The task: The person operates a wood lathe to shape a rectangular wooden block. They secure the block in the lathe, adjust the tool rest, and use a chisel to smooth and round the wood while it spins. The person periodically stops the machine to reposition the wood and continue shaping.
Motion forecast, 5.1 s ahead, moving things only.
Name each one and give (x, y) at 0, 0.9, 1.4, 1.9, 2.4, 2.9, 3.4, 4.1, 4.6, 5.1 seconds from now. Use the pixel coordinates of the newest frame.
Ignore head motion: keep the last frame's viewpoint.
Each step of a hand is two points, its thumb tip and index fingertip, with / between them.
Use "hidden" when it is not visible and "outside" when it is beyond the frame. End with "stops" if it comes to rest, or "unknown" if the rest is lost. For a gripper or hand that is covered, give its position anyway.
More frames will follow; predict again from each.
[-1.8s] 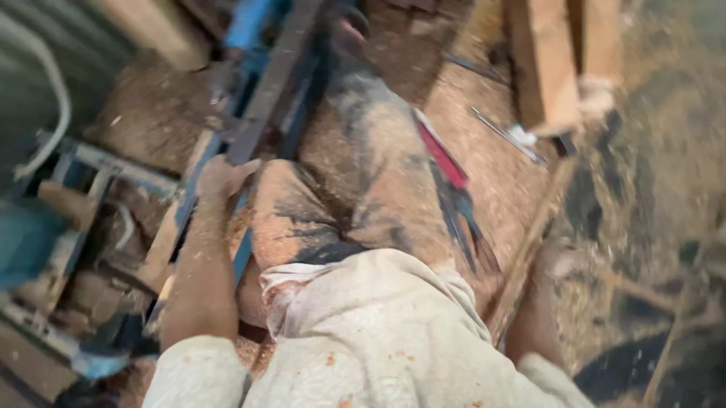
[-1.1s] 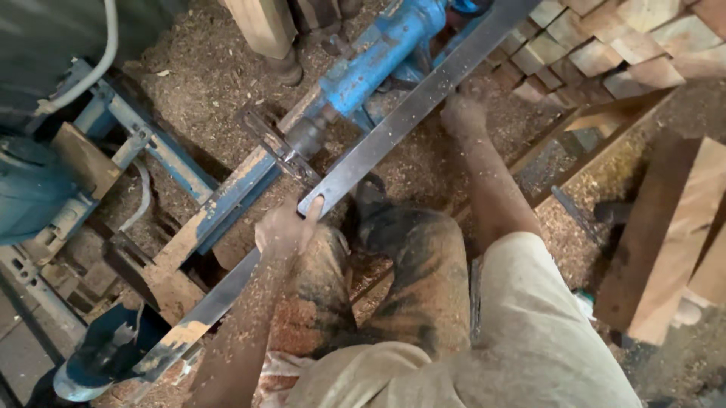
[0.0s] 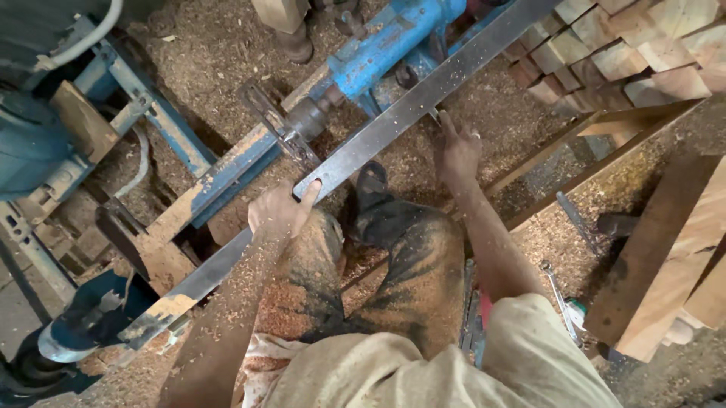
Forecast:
large open-ended steel wrench: (436, 117) (435, 144) (435, 161) hidden hidden hidden hidden (441, 129) (449, 122) (448, 132)
left hand: (319, 186)/(293, 195) (322, 185)/(296, 186) (328, 186)/(302, 182) (329, 223)/(294, 187) (329, 217)/(294, 187) (345, 205)/(311, 181) (339, 212)/(305, 188) (340, 211)/(304, 195) (339, 210)/(306, 193) (344, 205)/(311, 183)
right hand: (441, 138)/(440, 112) (407, 117)/(417, 109) (525, 316)/(540, 300) (515, 364)/(521, 350) (510, 354)/(515, 340) (477, 244)/(481, 232) (460, 89)/(463, 78) (448, 139)/(444, 147) (451, 105)/(449, 113) (501, 202)/(502, 189)

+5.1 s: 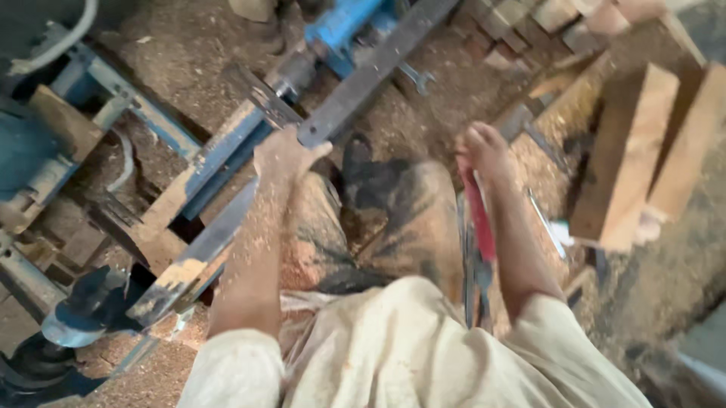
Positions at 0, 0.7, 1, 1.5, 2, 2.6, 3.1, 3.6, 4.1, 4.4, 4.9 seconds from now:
large open-ended steel wrench: (414, 76) hidden hidden hidden hidden (404, 77) (413, 84) (420, 91) (413, 76) (412, 78) (411, 83)
left hand: (331, 148)/(297, 136) (334, 145)/(291, 133) (335, 145)/(295, 134) (333, 153)/(302, 148) (332, 154)/(299, 151) (332, 153)/(305, 149) (333, 153)/(303, 150) (333, 152)/(306, 148) (333, 153)/(307, 148) (336, 157)/(309, 146) (333, 156)/(301, 153)
right hand: (470, 130)/(469, 122) (532, 262)/(532, 253) (512, 232)/(511, 226) (422, 62)/(424, 32) (432, 70)/(432, 65) (396, 87)/(400, 76) (382, 91)/(390, 80) (380, 87)/(384, 85) (405, 80)/(410, 58) (425, 43)/(424, 28) (415, 56)/(413, 44)

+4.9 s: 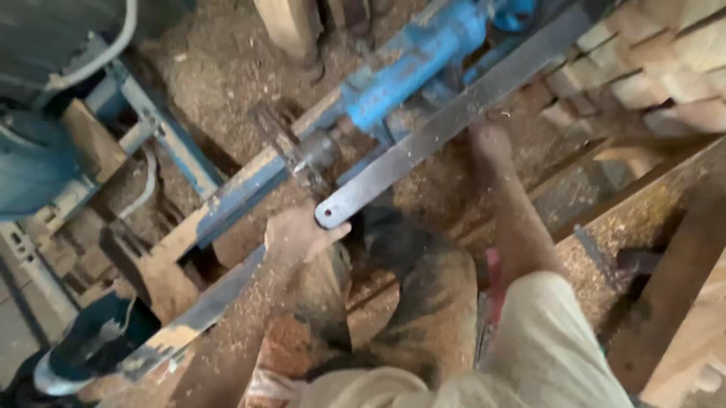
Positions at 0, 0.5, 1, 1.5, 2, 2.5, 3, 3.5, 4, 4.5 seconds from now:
large open-ended steel wrench: (454, 150) (452, 152) (559, 283) (552, 301) stops
blue lathe tailstock with handwheel: (411, 68) (411, 68) (411, 68) (414, 79) (416, 93) (416, 102) (417, 101) (411, 81) (398, 95) (389, 105)
left hand: (349, 230)/(317, 215) (350, 227)/(317, 215) (347, 227)/(325, 210) (339, 145)/(353, 146) (344, 93)/(385, 99) (346, 99)/(389, 106) (344, 100)/(391, 109) (355, 158)/(334, 139) (354, 155)/(341, 133) (311, 206)/(281, 160)
right hand: (464, 115)/(465, 99) (458, 154)/(463, 148) (549, 306)/(560, 315) (426, 156)/(436, 133) (393, 120)/(398, 97) (390, 130)/(393, 111) (390, 131)/(392, 114) (399, 164)/(441, 149) (393, 145)/(433, 136) (396, 147)/(434, 138)

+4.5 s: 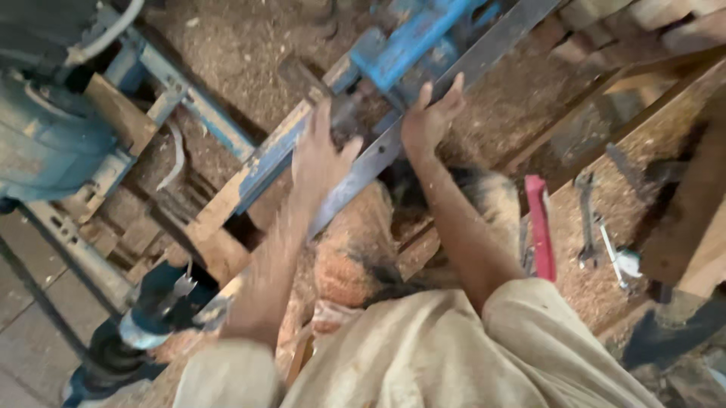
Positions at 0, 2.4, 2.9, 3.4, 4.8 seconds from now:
rectangular wooden block: (692, 204) (692, 204) (692, 204) (692, 204) (420, 241)
left hand: (358, 145)/(326, 102) (355, 183)/(332, 182) (354, 181)/(330, 187) (341, 181)/(316, 193) unknown
right hand: (430, 83)/(468, 69) outside outside unknown

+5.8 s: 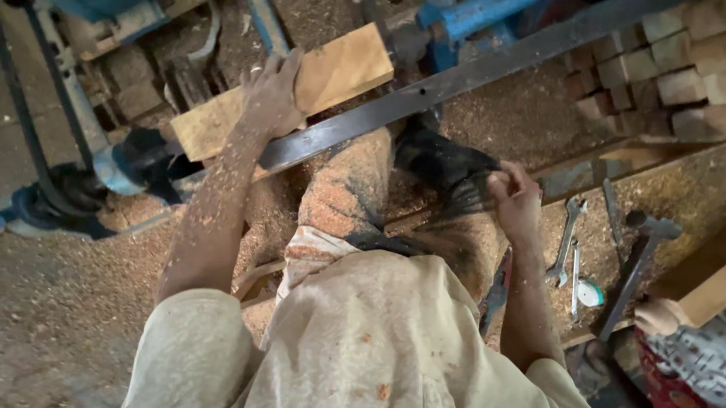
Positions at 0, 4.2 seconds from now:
left hand: (305, 109)/(296, 45) (295, 148)/(279, 75)

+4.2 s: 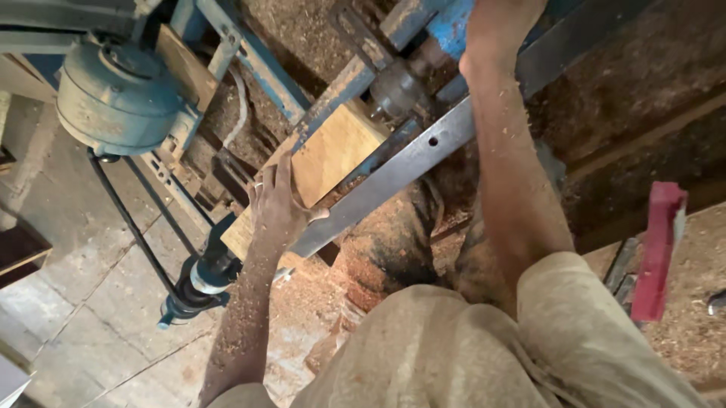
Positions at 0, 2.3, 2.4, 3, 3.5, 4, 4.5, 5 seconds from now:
blue lathe tailstock with handwheel: hidden (456, 2) outside outside outside outside outside outside
left hand: (328, 215)/(284, 151) (331, 183)/(277, 130) (432, 201)/(418, 170) (538, 112)/(507, 82) (420, 28)/(402, 70) (415, 20)/(406, 25) (441, 36)/(432, 42) (526, 143)/(530, 141)

